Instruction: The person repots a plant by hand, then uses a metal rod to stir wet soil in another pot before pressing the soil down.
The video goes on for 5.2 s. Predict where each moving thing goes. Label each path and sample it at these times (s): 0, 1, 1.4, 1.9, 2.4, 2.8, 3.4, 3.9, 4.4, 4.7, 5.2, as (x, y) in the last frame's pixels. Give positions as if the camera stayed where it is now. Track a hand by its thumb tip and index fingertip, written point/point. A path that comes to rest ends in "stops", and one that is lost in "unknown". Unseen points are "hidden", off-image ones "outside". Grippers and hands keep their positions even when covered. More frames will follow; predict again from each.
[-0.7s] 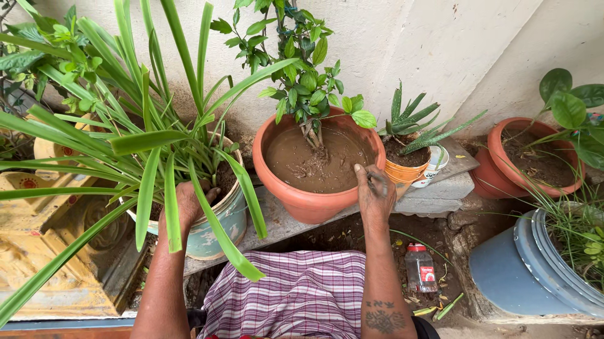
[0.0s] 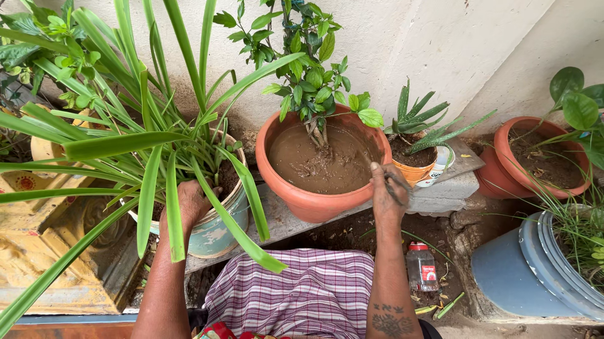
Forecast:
metal rod with looped handle: (385, 181) (375, 193) (329, 199) (344, 200) (375, 196) (365, 194) (366, 192) (351, 183) stops
left hand: (221, 191)/(210, 190) (218, 193)/(213, 186) (216, 195)/(208, 190) (219, 193)/(211, 188) (215, 196)/(209, 189) (217, 193)/(209, 187) (220, 187)/(211, 184) (303, 218)/(300, 207) (318, 125)/(302, 95) (315, 131)/(303, 102) (292, 124)/(284, 117)
right hand: (377, 165)/(374, 174) (360, 181)/(363, 190) (318, 189)/(320, 197) (333, 189)/(334, 197) (359, 182)/(361, 190) (348, 185)/(352, 197) (344, 183)/(348, 193) (357, 180)/(347, 174) (329, 122)/(338, 95) (318, 133)/(326, 103) (352, 118)/(355, 117)

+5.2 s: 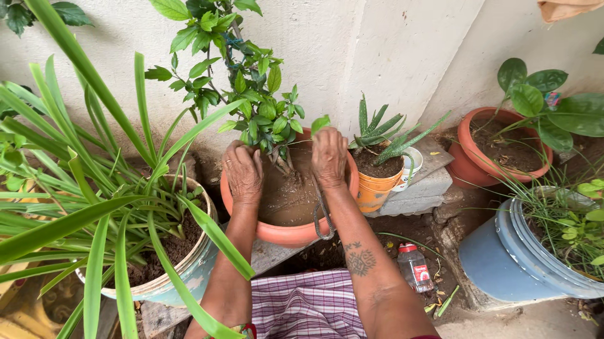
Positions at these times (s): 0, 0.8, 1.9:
left hand: (258, 153)/(247, 147) (266, 156)/(249, 132) (267, 153)/(258, 155)
right hand: (317, 136)/(320, 134) (320, 148)/(312, 130) (327, 139)/(326, 136)

